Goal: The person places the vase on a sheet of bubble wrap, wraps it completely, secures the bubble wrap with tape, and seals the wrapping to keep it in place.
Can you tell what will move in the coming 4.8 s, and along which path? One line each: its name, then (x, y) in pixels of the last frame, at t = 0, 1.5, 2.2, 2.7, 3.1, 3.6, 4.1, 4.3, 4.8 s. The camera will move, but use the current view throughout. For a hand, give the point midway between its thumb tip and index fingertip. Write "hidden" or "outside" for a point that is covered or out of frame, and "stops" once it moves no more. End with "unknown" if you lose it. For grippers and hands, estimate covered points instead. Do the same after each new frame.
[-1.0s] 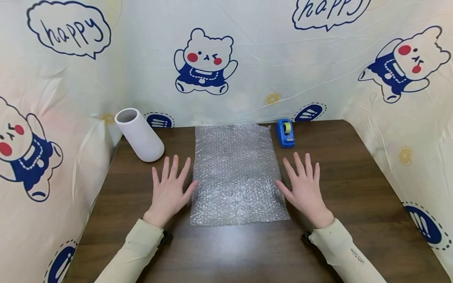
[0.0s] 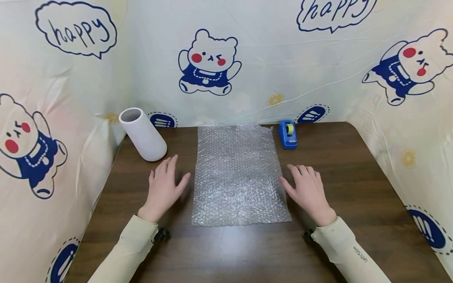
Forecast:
white ceramic vase: (144, 136) (144, 135) (143, 136) (144, 138) (147, 138) (156, 139) (171, 142) (178, 145) (194, 150)
left hand: (175, 165) (131, 123) (132, 124) (133, 126) (136, 127) (147, 129) (162, 133) (169, 135) (186, 141)

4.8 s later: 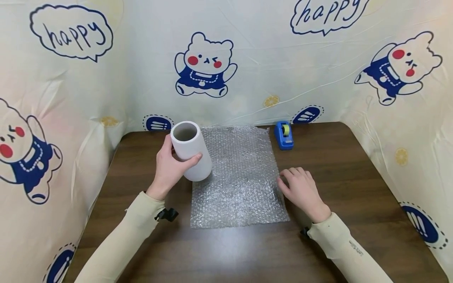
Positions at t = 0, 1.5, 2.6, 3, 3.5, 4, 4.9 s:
white ceramic vase: (192, 152) (232, 166) (235, 166) (236, 168) (240, 172) (239, 176) (240, 177)
left hand: (184, 143) (221, 156) (221, 162) (216, 162) (209, 156) (220, 175) (219, 177)
right hand: (274, 178) (243, 175) (244, 178) (245, 178) (248, 180) (249, 180) (252, 176)

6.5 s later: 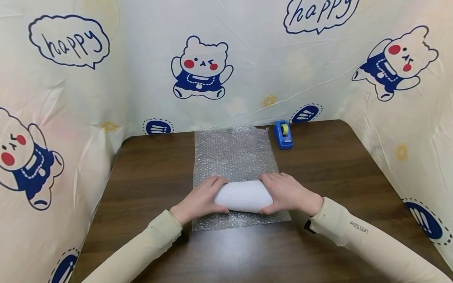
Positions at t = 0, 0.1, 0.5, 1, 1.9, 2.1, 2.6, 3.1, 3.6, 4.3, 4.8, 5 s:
left hand: (222, 198) (222, 198) (223, 198) (222, 198) (214, 217) (214, 226) (211, 224) (210, 220) (211, 210) (213, 207) stops
right hand: (253, 196) (253, 196) (253, 197) (252, 196) (252, 194) (252, 195) (251, 195) (252, 195) (252, 195) (243, 199) (236, 198) (236, 196)

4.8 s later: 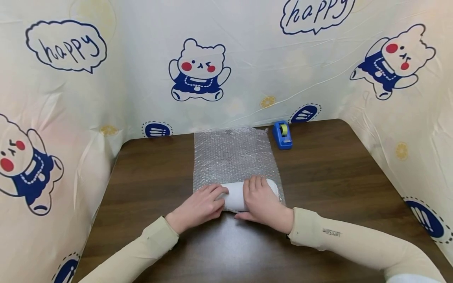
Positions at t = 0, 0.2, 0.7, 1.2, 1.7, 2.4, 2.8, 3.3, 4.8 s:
left hand: (214, 207) (214, 206) (216, 205) (211, 205) (209, 199) (222, 193) (229, 195) stops
right hand: (236, 200) (236, 197) (235, 196) (235, 194) (235, 192) (234, 190) (234, 191) (235, 193) (241, 196)

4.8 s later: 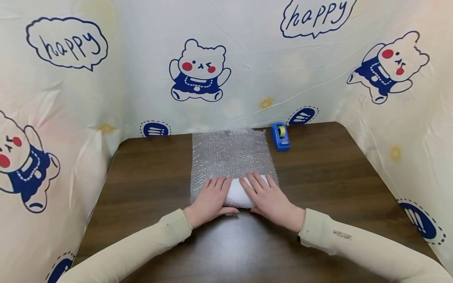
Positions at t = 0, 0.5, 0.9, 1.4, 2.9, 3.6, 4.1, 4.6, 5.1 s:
left hand: (228, 194) (229, 193) (228, 196) (228, 195) (229, 192) (229, 192) (228, 193) (225, 184) (224, 183)

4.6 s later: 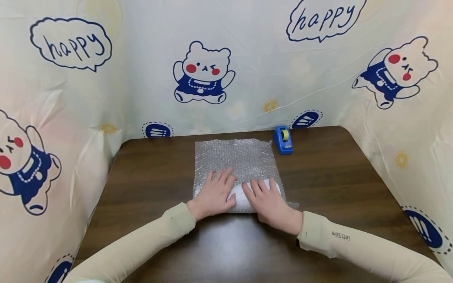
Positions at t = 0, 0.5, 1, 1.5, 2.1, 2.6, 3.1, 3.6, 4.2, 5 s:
right hand: (244, 197) (243, 198) (242, 196) (242, 195) (242, 193) (240, 192) (242, 191) (242, 187) (243, 195) (243, 192)

